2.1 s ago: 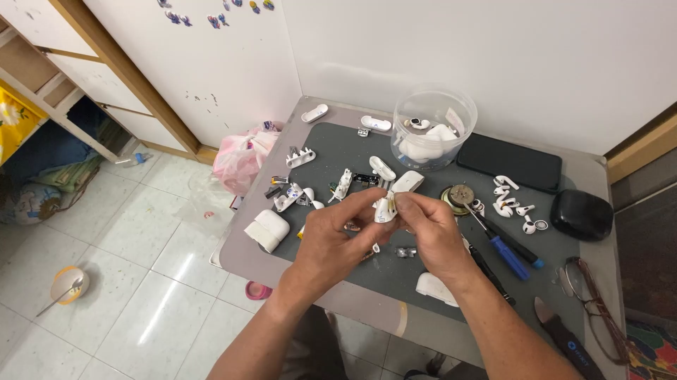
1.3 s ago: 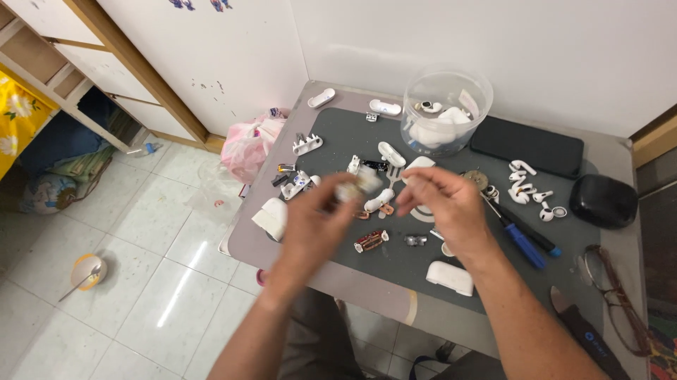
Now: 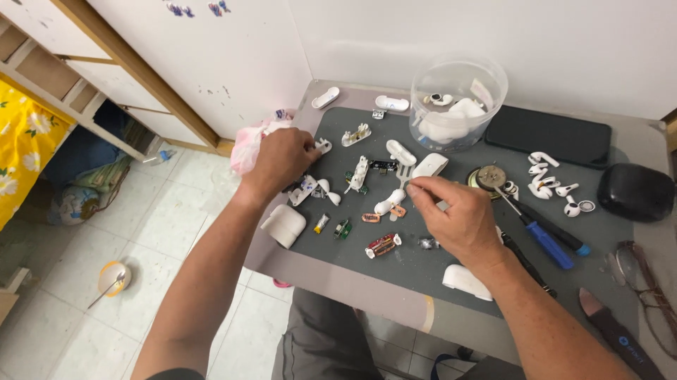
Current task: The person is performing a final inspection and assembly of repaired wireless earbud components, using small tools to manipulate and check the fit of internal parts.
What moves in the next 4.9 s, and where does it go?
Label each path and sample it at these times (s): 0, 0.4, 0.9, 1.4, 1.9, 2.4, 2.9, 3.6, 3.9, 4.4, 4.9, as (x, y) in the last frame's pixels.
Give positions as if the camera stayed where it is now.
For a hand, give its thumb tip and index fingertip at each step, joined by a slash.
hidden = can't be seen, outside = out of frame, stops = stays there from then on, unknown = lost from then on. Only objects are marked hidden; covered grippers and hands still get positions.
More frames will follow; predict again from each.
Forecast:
white earbud case insert with blue marking: (320, 148) (323, 131) (396, 172) (407, 167) (383, 160) (389, 172) (400, 253) (395, 290) (416, 299) (431, 277) (431, 277)
small gray metal hinge piece: hidden (326, 148) (390, 182) (396, 180) (412, 180) (387, 144) stops
left hand: (317, 152)/(313, 146) (317, 137)/(324, 126) (380, 184)/(394, 167) (393, 184)/(397, 164) (374, 180)/(371, 154) (371, 183)/(380, 171) (393, 260)/(394, 225) (374, 287)/(395, 267) (406, 291)/(418, 284) (386, 257)/(386, 241) (378, 259)/(379, 248)
right hand: (412, 187)/(409, 185) (411, 190)/(406, 184) (406, 192)/(409, 176) (417, 185)/(409, 177) (418, 190)/(418, 177) (428, 180)/(422, 154) (406, 246)/(397, 219) (502, 290)/(494, 290) (507, 301)/(509, 297) (461, 304)/(461, 295) (445, 290)/(454, 275)

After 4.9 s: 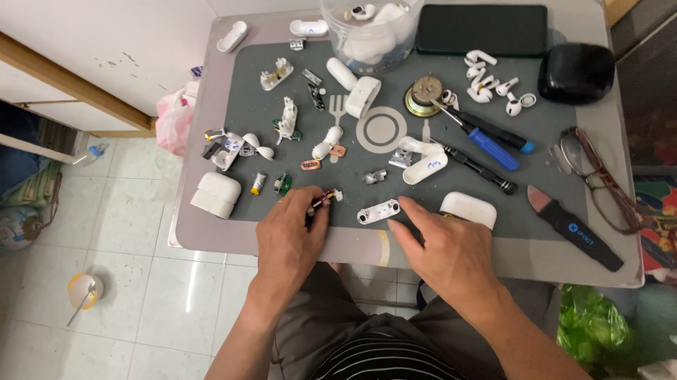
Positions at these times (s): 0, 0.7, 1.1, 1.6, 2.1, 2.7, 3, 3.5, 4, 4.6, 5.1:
white earbud case insert with blue marking: (378, 211) (378, 211) (378, 211) (380, 213) (383, 214) (381, 216) (381, 216) (381, 216) (381, 216) (355, 213) (367, 221)
red circuit board with battery: (324, 201) (328, 219) (333, 224) (349, 233) (369, 231) (390, 225) (392, 246) (386, 246) (377, 221) (357, 206) (358, 218)
left hand: (325, 206)/(322, 194) (334, 232)/(317, 206) (332, 238)/(332, 224) (346, 247)/(346, 221) (362, 240)/(362, 223) (386, 254)/(376, 224) (371, 258)/(379, 243) (375, 264)/(380, 237) (364, 227)/(372, 211) (340, 217)/(358, 201) (356, 231)/(365, 211)
right hand: (395, 221)/(401, 203) (404, 221)/(411, 195) (393, 221)/(402, 199) (399, 219)/(399, 205) (400, 221)/(404, 211) (395, 243)/(385, 213) (384, 259)/(375, 220) (389, 256)/(385, 242) (389, 237)/(402, 191) (351, 239)/(354, 223) (374, 229)/(364, 194)

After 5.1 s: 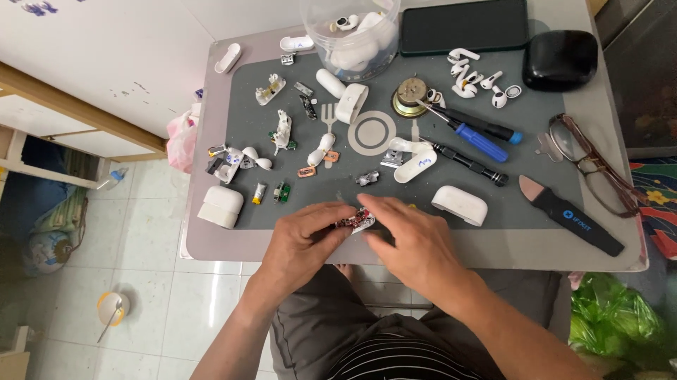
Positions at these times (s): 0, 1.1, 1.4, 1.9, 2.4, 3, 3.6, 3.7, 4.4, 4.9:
left hand: (352, 233)/(358, 213) (346, 226)/(349, 210) (344, 227)/(345, 208) (349, 230)/(353, 212) (350, 234)/(359, 216) (346, 239)/(353, 219) (345, 237)/(352, 221) (346, 236)/(351, 221) (344, 237)/(356, 224) (342, 230)/(349, 223)

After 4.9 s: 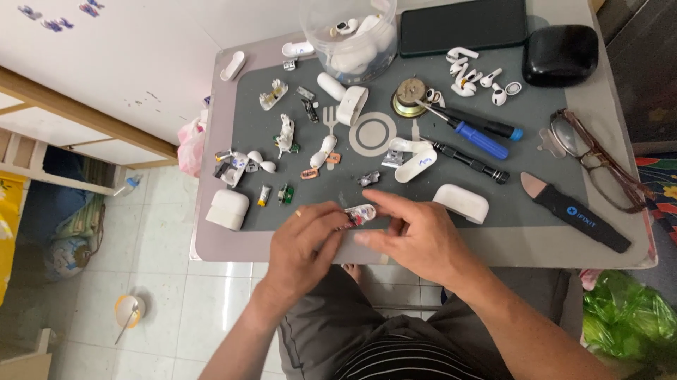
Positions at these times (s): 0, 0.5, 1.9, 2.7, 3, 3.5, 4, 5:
red circuit board with battery: (352, 220) (362, 218) (370, 225) (370, 217) (370, 215) (371, 216) (371, 217) (368, 221)
left hand: (342, 228)/(349, 221) (356, 232)/(349, 204) (366, 243)/(358, 203) (355, 225)/(350, 210) (356, 223)/(344, 192) (361, 221)/(358, 184) (360, 223)/(355, 184) (362, 221)/(358, 221)
right hand: (364, 236)/(365, 192) (369, 229)/(365, 198) (376, 239)/(372, 206) (387, 212)/(374, 200) (387, 212)/(376, 200) (388, 209)/(377, 197) (384, 209)/(374, 198) (387, 222)/(379, 190)

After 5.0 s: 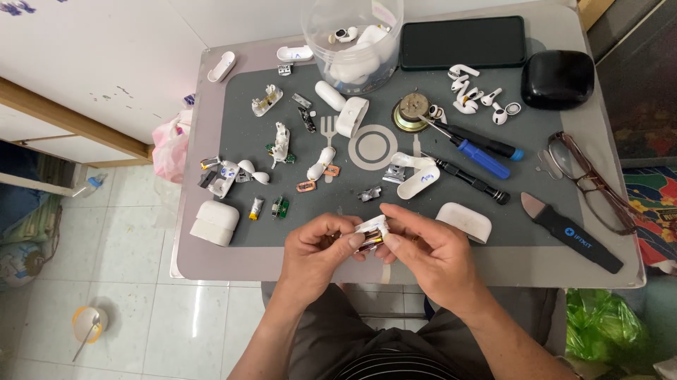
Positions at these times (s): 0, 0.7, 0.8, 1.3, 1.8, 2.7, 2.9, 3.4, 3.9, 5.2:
white earbud case insert with blue marking: (370, 228) (373, 222) (372, 223) (369, 230) (373, 235) (378, 236) (378, 236) (375, 247) (376, 236) (365, 227)
red circuit board with battery: (370, 240) (371, 235) (371, 235) (369, 239) (368, 243) (369, 238) (369, 239) (368, 249) (375, 244) (362, 221)
left hand: (364, 239)/(359, 239) (362, 230)/(365, 222) (364, 232)/(365, 223) (376, 255)/(369, 222) (380, 255)/(383, 231) (376, 253)/(372, 210) (382, 257)/(376, 217) (380, 262)/(377, 232) (380, 260)/(368, 214) (345, 226)/(346, 208)
right hand: (391, 242)/(383, 208) (389, 234)/(387, 203) (390, 235)/(387, 204) (389, 239)/(385, 215) (379, 255)/(381, 231) (382, 254)/(386, 229) (388, 253)/(390, 228) (373, 259)/(381, 236) (386, 252)/(389, 225) (379, 251)/(379, 212)

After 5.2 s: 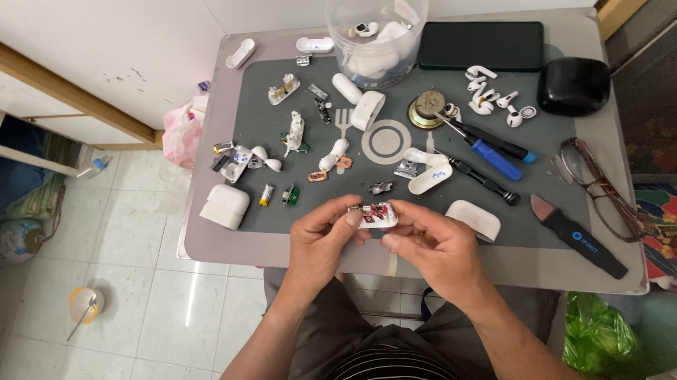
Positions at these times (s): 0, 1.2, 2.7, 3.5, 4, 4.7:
red circuit board with battery: (373, 212) (374, 215) (367, 226) stops
left hand: (357, 216)/(358, 199) (362, 238)/(382, 203) (374, 233)/(374, 219) (377, 234)/(376, 215) (372, 234)/(374, 216) (373, 237)/(375, 220)
right hand: (389, 242)/(390, 204) (377, 222)/(386, 217) (388, 235)/(384, 212) stops

